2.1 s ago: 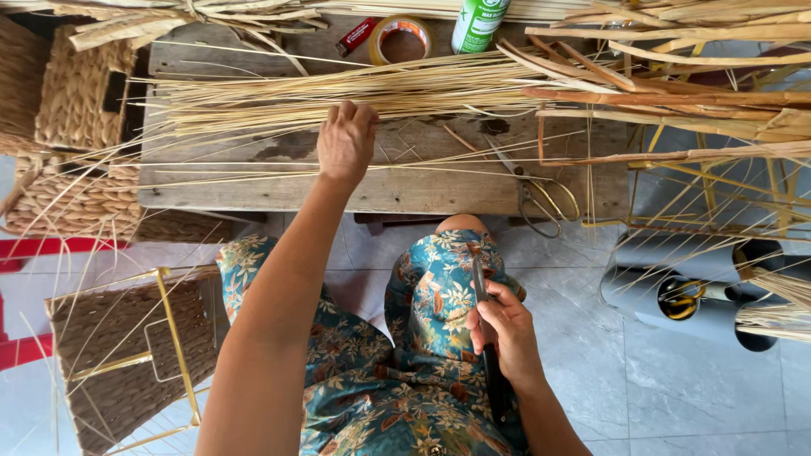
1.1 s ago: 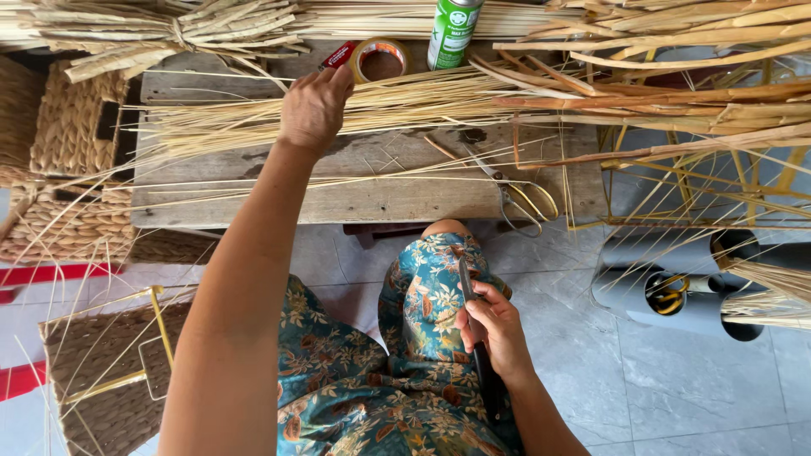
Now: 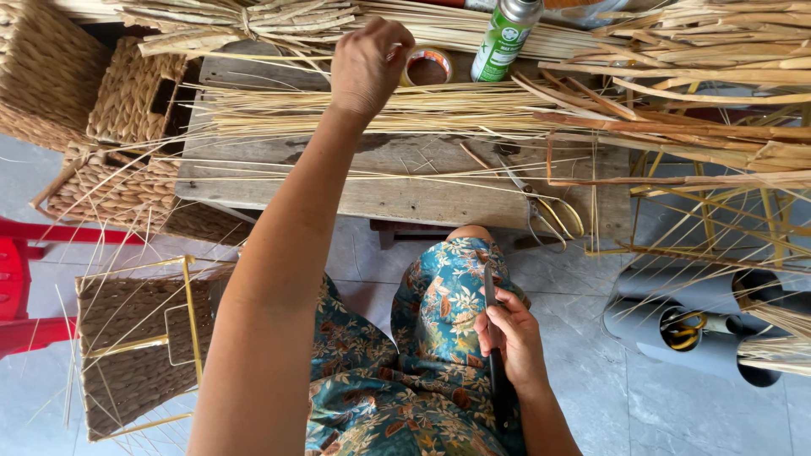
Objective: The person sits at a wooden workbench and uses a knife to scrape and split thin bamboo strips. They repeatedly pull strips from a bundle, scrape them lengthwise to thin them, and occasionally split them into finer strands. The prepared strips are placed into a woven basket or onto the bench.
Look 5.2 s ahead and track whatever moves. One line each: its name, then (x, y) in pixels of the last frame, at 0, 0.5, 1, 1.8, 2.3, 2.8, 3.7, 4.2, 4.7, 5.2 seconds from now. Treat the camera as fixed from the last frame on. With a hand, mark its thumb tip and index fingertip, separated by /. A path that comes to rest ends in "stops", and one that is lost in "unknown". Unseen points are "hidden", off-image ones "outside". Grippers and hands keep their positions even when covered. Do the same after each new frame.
black-handled knife: (493, 339) (492, 339) (455, 311) (519, 414) (489, 447) (483, 442) (477, 446) (474, 445) (471, 435) (467, 420)
thin bamboo strip: (342, 60) (360, 104) (375, 181) (444, 352) (440, 394) (440, 374) (442, 377) (442, 372) (441, 364) (440, 360)
left hand: (407, 39)/(403, 45) outside (349, 145)/(349, 137) (439, 353)/(449, 329) (441, 379)/(453, 360) (431, 378)/(447, 366) (435, 378)/(444, 369) (428, 373)/(442, 362) (419, 366)/(440, 359) (423, 362)/(435, 359)
right hand: (493, 308)/(484, 290) (484, 316)/(481, 290) (422, 310)/(413, 312) (539, 427)/(522, 322) outside/(481, 346) (501, 449)/(473, 345) (497, 452)/(465, 351) (496, 452)/(464, 350) (487, 437)/(466, 344) (485, 421)/(467, 331)

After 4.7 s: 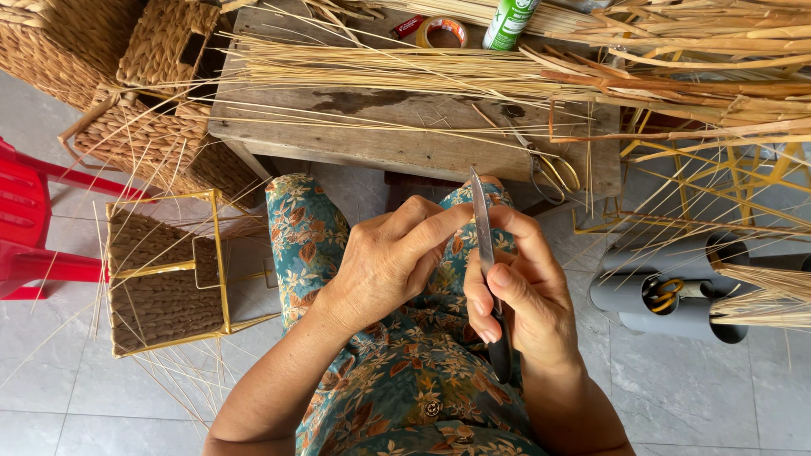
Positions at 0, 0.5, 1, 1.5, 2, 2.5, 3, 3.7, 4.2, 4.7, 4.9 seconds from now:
black-handled knife: (489, 276) (485, 270) (478, 271) (469, 287) (439, 288) (455, 289) (470, 270) (483, 235) (462, 257) (456, 267) (452, 269)
thin bamboo strip: (466, 222) (466, 219) (460, 208) (439, 217) (380, 137) (292, 136) (233, 168) (391, 237) (444, 237) (461, 198) (424, 197)
thin bamboo strip: hidden hidden hidden hidden hidden hidden hidden (401, 250) (479, 207) (511, 181) (487, 173)
left hand: (445, 237)/(468, 206) (449, 230)/(465, 203) (453, 222)/(448, 201) (453, 199)/(443, 191) (274, 63)/(276, 56) (44, 61)/(72, 76) (1, 194)/(25, 191) (320, 285)/(318, 283) (342, 295)/(326, 274) (396, 287)/(385, 241) (423, 281)/(420, 249)
right hand: (504, 268)/(486, 210) (501, 263)/(487, 202) (488, 257)/(476, 200) (465, 256)/(450, 204) (422, 262)/(409, 240) (438, 258)/(431, 241) (454, 248)/(439, 249) (472, 209)/(452, 202) (438, 246)/(425, 251) (428, 257)/(415, 261) (427, 259)/(414, 264)

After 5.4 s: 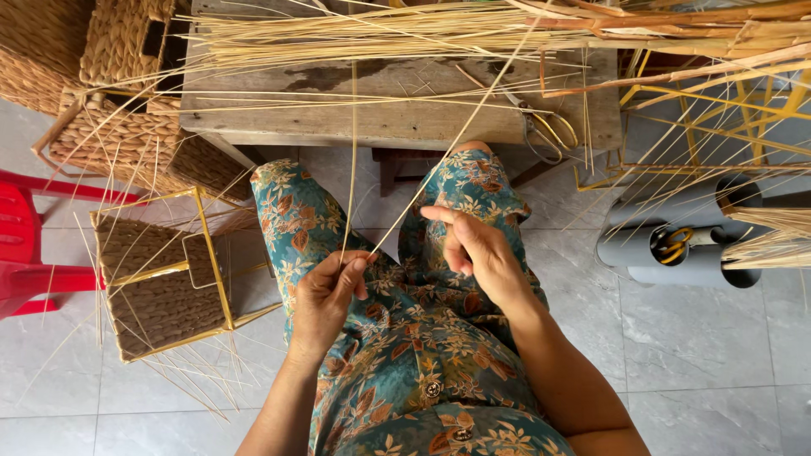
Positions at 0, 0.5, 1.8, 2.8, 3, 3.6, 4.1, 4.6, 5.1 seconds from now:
black-handled knife: (466, 253) (457, 256) (535, 220) (373, 237) (401, 212) (480, 224) (511, 217) (491, 253) (545, 198)
thin bamboo strip: (352, 165) (380, 185) (387, 180) (330, 158) (311, 166) (326, 168) (400, 173) (380, 169) (365, 190)
thin bamboo strip: (450, 149) (467, 189) (469, 212) (391, 164) (380, 176) (381, 206) (476, 190) (446, 185) (426, 213)
left hand: (363, 262)/(374, 257) (356, 300)/(365, 293) (344, 299)/(352, 295) (304, 281)/(322, 283) (294, 289)/(309, 289) (316, 289)/(331, 289) (355, 292)/(369, 296) (356, 280)/(369, 281) (344, 282)/(360, 285)
right hand: (453, 225)/(426, 211) (440, 236)/(436, 210) (532, 184)/(531, 164) (361, 230)/(353, 214) (382, 198)/(376, 182) (470, 194)/(464, 161) (504, 185)/(501, 166) (470, 230)/(459, 195) (547, 155)/(547, 133)

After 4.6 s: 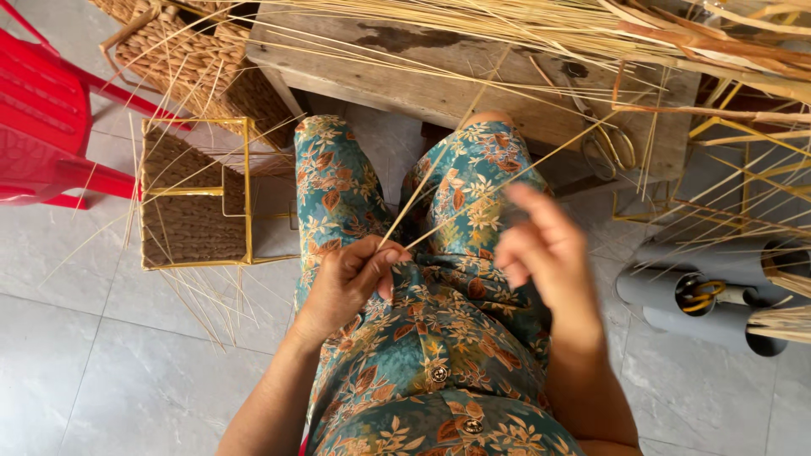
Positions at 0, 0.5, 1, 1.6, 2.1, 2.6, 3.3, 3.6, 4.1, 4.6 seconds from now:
black-handled knife: (535, 260) (602, 218) (462, 256) (454, 244) (431, 255) (466, 248) (547, 214) (598, 209) (444, 241) (450, 242)
thin bamboo strip: (444, 149) (423, 168) (420, 124) (378, 129) (250, 131) (364, 146) (357, 157) (311, 159) (379, 144) (364, 139)
thin bamboo strip: (507, 181) (478, 204) (476, 146) (452, 143) (323, 212) (445, 200) (442, 228) (404, 215) (437, 195) (434, 200)
left hand: (394, 254)/(404, 259) (381, 254)/(394, 261) (398, 238)/(410, 244) (396, 208)/(405, 178) (336, 172)/(353, 163) (380, 234)/(399, 235) (376, 273)/(380, 279) (355, 265)/(361, 266) (400, 243)/(398, 239) (395, 247)/(393, 252)
right hand: (518, 232)/(516, 194) (617, 174)/(622, 152) (448, 241)/(436, 199) (442, 246)/(422, 204) (423, 237)/(402, 188) (455, 228)/(435, 195) (541, 178)/(539, 157) (593, 165)/(597, 140) (424, 229)/(417, 203) (433, 224)/(425, 202)

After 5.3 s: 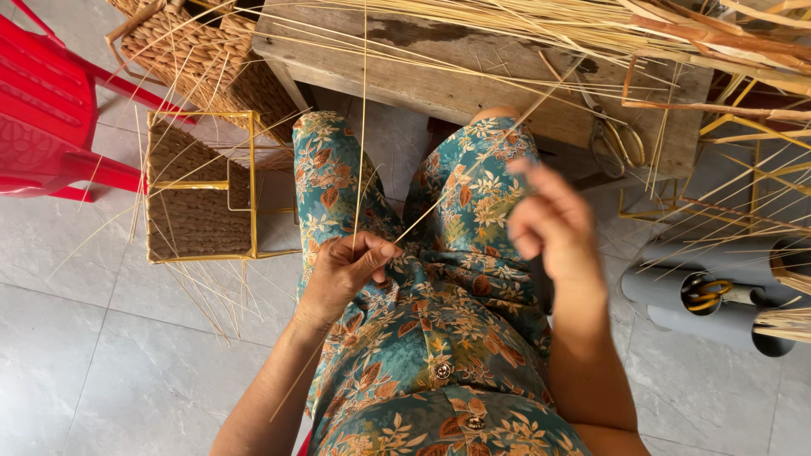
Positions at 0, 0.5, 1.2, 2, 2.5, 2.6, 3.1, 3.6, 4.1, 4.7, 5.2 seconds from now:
black-handled knife: (539, 234) (514, 222) (506, 225) (484, 246) (477, 262) (476, 256) (474, 263) (588, 273) (645, 290) (474, 273) (559, 236)
thin bamboo strip: (362, 146) (348, 186) (142, 167) (377, 122) (488, 127) (473, 138) (357, 161) (305, 180) (307, 240) (509, 165) (504, 214)
thin bamboo strip: (444, 196) (342, 213) (147, 209) hidden hidden hidden hidden hidden hidden hidden hidden
left hand: (390, 251)/(395, 257) (327, 243)/(336, 241) (167, 191)/(165, 188) (343, 223)/(381, 229) (414, 243)/(441, 267) (415, 242)/(440, 266) (361, 188)/(401, 185) (288, 168)/(321, 155) (308, 192)/(323, 177) (424, 267)/(437, 258) (378, 292)/(393, 289)
right hand: (529, 204)/(520, 171) (507, 187)/(499, 167) (501, 187)/(492, 175) (476, 216)/(457, 184) (466, 242)/(452, 181) (466, 241)/(450, 185) (470, 257)/(450, 218) (592, 242)/(591, 204) (647, 257)/(664, 234) (461, 258)/(451, 221) (554, 202)/(562, 176)

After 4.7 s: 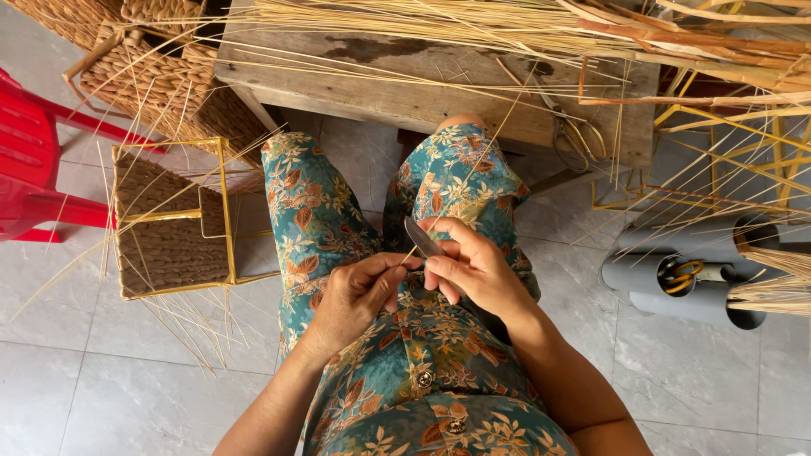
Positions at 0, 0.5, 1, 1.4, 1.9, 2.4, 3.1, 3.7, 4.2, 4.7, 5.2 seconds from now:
black-handled knife: (450, 272) (531, 231) (491, 257) (473, 251) (594, 243) (448, 267) (601, 245) (482, 253) (579, 247) (472, 257) (589, 252)
thin bamboo strip: (475, 165) (475, 213) (424, 195) (479, 199) (414, 237) (499, 182) (415, 232) (471, 212) (405, 211) (487, 203) (407, 247)
left hand: (400, 271)/(413, 261) (358, 298)/(372, 294) (357, 268)/(372, 261) (387, 269)/(396, 267) (348, 280)/(355, 269) (400, 264)/(403, 252) (360, 270)/(365, 259) (392, 263)/(397, 250) (355, 264)/(361, 252) (398, 270)/(400, 258) (347, 278)/(354, 270)
right hand: (436, 259)/(424, 223) (523, 198)/(529, 172) (490, 240)/(482, 201) (460, 232)/(452, 213) (602, 190)/(612, 171) (433, 254)/(427, 228) (608, 195)/(622, 175) (465, 235)/(458, 212) (579, 205)/(591, 174) (459, 243)/(451, 222) (598, 205)/(606, 186)

